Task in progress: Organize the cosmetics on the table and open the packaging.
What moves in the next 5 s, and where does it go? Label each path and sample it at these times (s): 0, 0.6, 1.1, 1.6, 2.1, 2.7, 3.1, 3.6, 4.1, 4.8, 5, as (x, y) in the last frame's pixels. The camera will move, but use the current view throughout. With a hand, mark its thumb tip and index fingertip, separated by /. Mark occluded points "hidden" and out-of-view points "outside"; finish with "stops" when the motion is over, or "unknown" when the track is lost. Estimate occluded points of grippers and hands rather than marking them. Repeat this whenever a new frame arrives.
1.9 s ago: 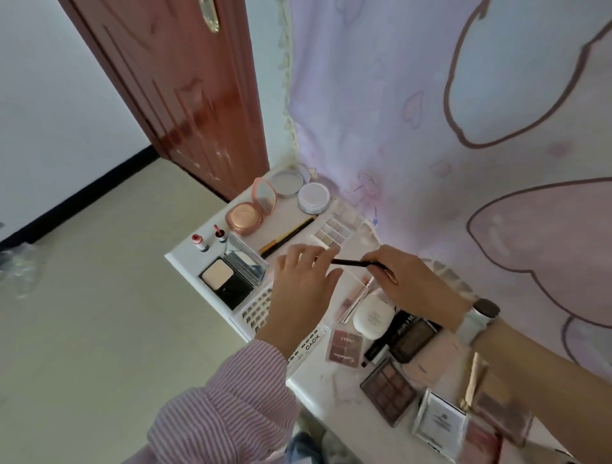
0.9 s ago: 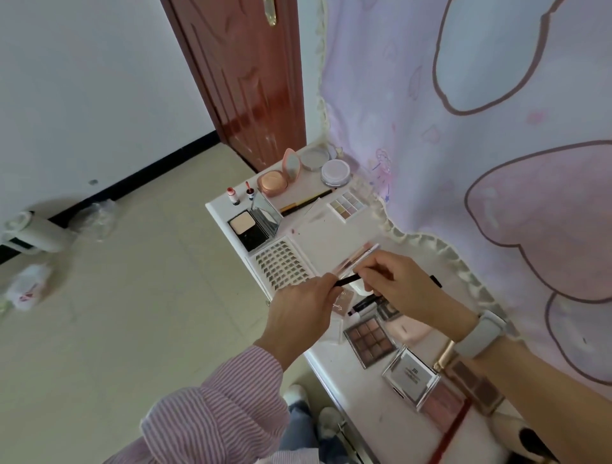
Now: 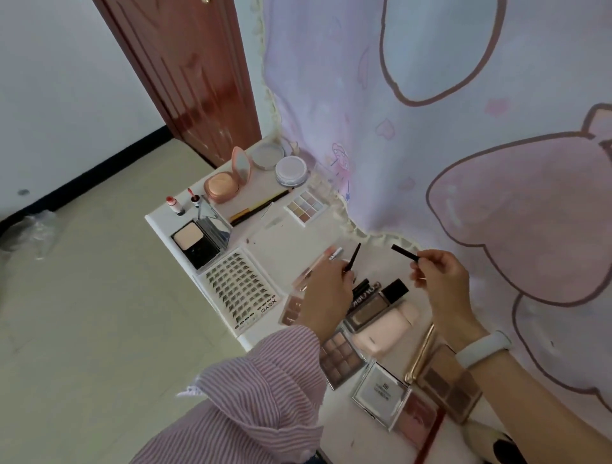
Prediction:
slim black eyeliner pencil: (349, 265) (352, 239) (341, 244) stops
black eyeliner pencil cap: (405, 253) (407, 239) (370, 239) hidden hidden (350, 248) stops
peach lip gloss tube: (320, 259) (320, 259) (320, 259) (320, 259) (312, 259) (309, 307) (298, 315) (297, 307) (302, 305) (351, 245) (343, 214)
lip gloss applicator wand: (301, 278) (301, 278) (301, 278) (301, 278) (295, 271) (277, 298) (272, 326) (271, 323) (276, 319) (229, 261) (270, 217)
left hand: (347, 271)/(348, 277) (352, 231)/(344, 236) (352, 249)/(348, 240) (326, 295)/(326, 287) (299, 310)/(301, 308) (276, 301)/(272, 287) (263, 311)/(284, 341) (262, 311)/(277, 337) (266, 313)/(280, 333) (256, 265)/(257, 267) (293, 221)/(288, 219)
right hand: (418, 261)/(415, 255) (421, 243)/(419, 239) (380, 243)/(377, 243) (344, 247)/(340, 244) (327, 246)/(323, 247) (327, 295)/(318, 312) (316, 282)/(305, 300) (314, 289)/(306, 274) (311, 274)/(312, 295) (352, 253)/(342, 246) (341, 217)/(339, 221)

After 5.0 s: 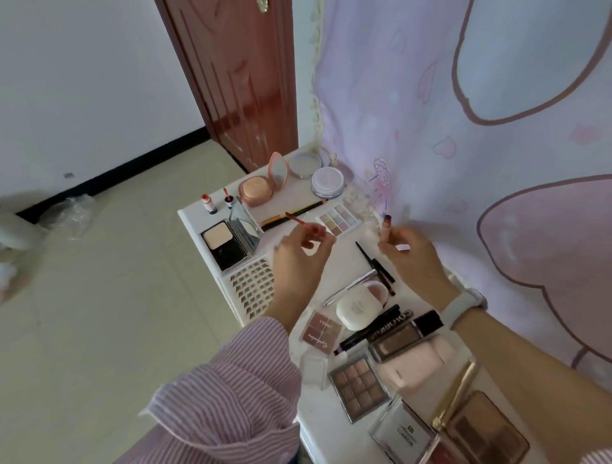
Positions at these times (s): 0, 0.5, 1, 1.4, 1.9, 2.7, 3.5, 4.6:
peach lip gloss tube: (385, 232) (381, 218) (366, 219) stops
lip gloss applicator wand: (308, 227) (355, 225) (351, 230) stops
silver mascara tube: (361, 279) (361, 279) (361, 279) (361, 279) (361, 279) (381, 268) (393, 284) (379, 312)
silver-handled mascara wand: (334, 298) (334, 298) (334, 298) (334, 298) (334, 298) (346, 289) (373, 297) (348, 315)
left hand: (330, 234)/(325, 230) (350, 228)/(349, 228) (347, 230)/(344, 231) (352, 233)/(344, 229) (351, 231)/(342, 220) (322, 293)/(324, 281) (380, 295)/(373, 296) (356, 311)/(350, 306)
right hand: (379, 235)/(377, 240) (375, 224)/(376, 231) (363, 220)/(365, 230) (364, 218)/(366, 232) (364, 220)/(364, 223) (390, 265)/(385, 260) (395, 251)/(395, 264) (370, 313)/(359, 290)

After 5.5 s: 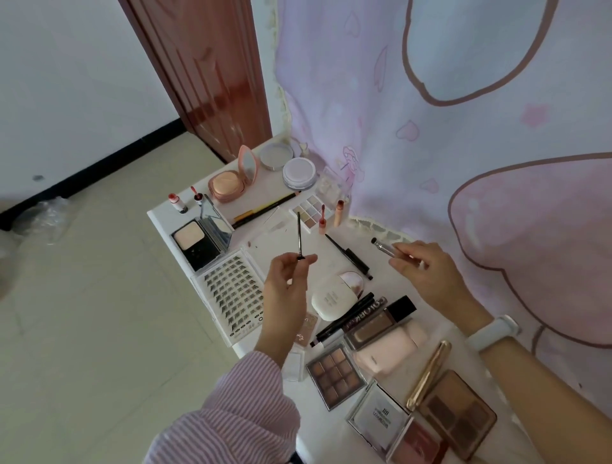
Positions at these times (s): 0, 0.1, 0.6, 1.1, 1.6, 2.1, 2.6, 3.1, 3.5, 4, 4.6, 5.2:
silver mascara tube: (394, 252) (393, 243) (365, 221) (351, 223) stops
silver-handled mascara wand: (300, 255) (312, 247) (331, 229) (331, 233) stops
white oval bottle: (335, 298) (335, 298) (335, 298) (335, 298) (335, 298) (335, 298) (338, 294) (336, 291) (323, 341) (284, 379) (278, 373) (347, 301)
pink bottle cap: (353, 281) (353, 281) (353, 281) (353, 281) (353, 281) (353, 281) (352, 282) (364, 280) (351, 318) (321, 355) (327, 348) (385, 320)
left hand: (304, 256)/(303, 253) (317, 248)/(316, 247) (335, 225)/(326, 219) (335, 240)/(330, 237) (329, 244)/(322, 237) (329, 243)/(318, 232) (319, 260)/(307, 244) (336, 308)/(317, 276) (337, 342)/(319, 308) (260, 329)/(278, 353) (254, 320)/(274, 356) (334, 286)/(348, 293)
right hand: (390, 258)/(386, 245) (385, 249)/(380, 250) (358, 227)/(358, 232) (348, 227)/(348, 235) (342, 228)/(346, 235) (346, 232)/(344, 227) (342, 297)/(340, 270) (351, 296)/(354, 276) (338, 295)/(347, 315) (311, 331)/(304, 333) (324, 349)/(312, 324) (357, 296)/(354, 302)

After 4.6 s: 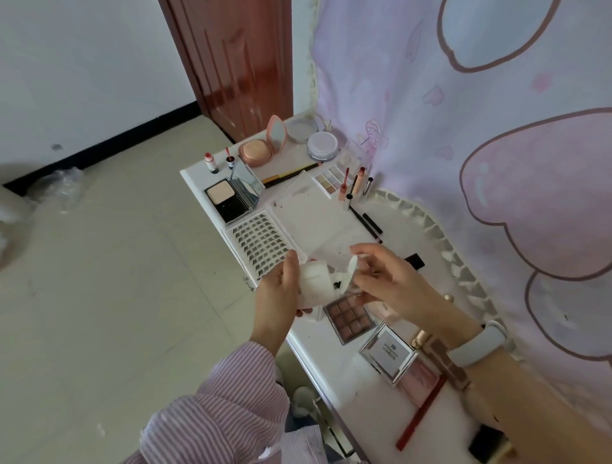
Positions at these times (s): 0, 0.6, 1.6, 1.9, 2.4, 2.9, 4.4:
white oval bottle: (316, 284) (370, 239) (396, 220) stops
pink bottle cap: (353, 275) (401, 260) (421, 242) (417, 243) (410, 242) hidden hidden
black makeup pen: (374, 249) (374, 249) (374, 249) (374, 249) (374, 249) (357, 265) (362, 223)
left hand: (292, 248)/(305, 282) (359, 228)/(370, 238) (370, 256)/(361, 247) (371, 258)/(362, 248) (357, 266)/(358, 269) (333, 285)/(336, 281) (350, 248)/(358, 248)
right hand: (351, 275)/(342, 253) (379, 239)/(375, 245) (415, 247)/(415, 242) (413, 235)/(415, 244) (412, 239)/(415, 227) (366, 253)/(362, 250) (373, 231)/(379, 238)

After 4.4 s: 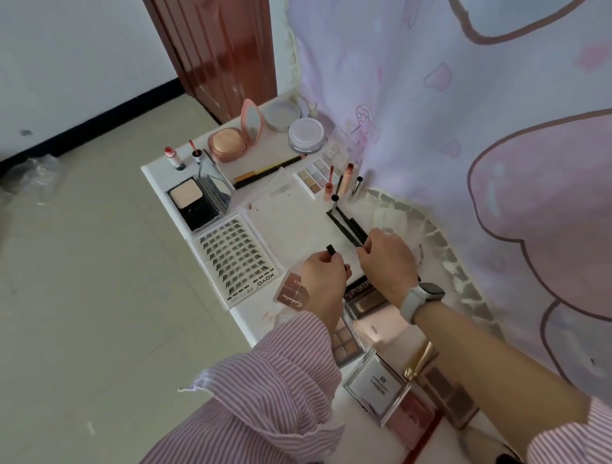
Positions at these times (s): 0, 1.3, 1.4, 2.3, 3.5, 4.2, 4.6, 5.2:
black makeup pen: (348, 232) (336, 242) stops
four-color eyeshadow palette: (293, 290) (295, 295) (298, 300) (274, 319) (269, 326) (281, 321) (281, 319) (277, 304)
left hand: (336, 259)/(345, 261) (263, 320)/(268, 305) (269, 323)/(277, 310) (270, 297)/(289, 304) (253, 309)/(283, 308) (269, 303)/(291, 310) (262, 304)/(282, 310) (259, 308)/(257, 294)
right hand: (363, 240)/(369, 247) (299, 314)/(307, 286) (307, 326)/(312, 293) (273, 337)/(272, 307) (261, 343)/(258, 308) (281, 334)/(273, 310) (312, 293)/(304, 286) (308, 272)/(307, 258)

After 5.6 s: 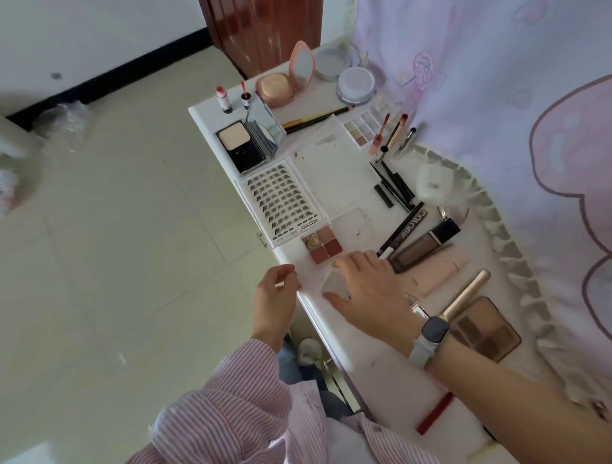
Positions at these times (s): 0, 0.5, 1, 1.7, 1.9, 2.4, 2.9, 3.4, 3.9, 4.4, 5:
small clear case with white pan: (334, 284) (328, 263) (332, 283) (326, 282) (326, 281) (326, 281) (325, 281) hidden hidden hidden hidden
long black eyebrow pencil: (400, 230) (400, 230) (400, 230) (400, 230) (400, 230) (400, 230) (395, 249) (400, 226) (394, 235) (429, 195) (428, 208)
black eyebrow pencil cap: hidden hidden hidden hidden hidden hidden hidden hidden (357, 254) (334, 270) (344, 277)
left hand: (290, 273)/(295, 265) (296, 264)/(314, 273) (327, 276)/(325, 257) (334, 296)/(314, 270) (333, 298)/(313, 273) (332, 297)/(306, 268) (331, 296)/(305, 267) (341, 253)/(329, 235) (365, 249)/(368, 249) (349, 267)/(346, 250) (340, 245)/(341, 243)
right hand: (324, 287)/(336, 265) (318, 274)/(324, 232) (334, 293)/(328, 260) (354, 258)/(352, 253) (359, 257)/(357, 252) (387, 227)/(373, 227) (391, 241)/(385, 239) (389, 204)/(387, 184) (380, 220)/(373, 228) (433, 204)/(433, 202) (428, 217)/(427, 218)

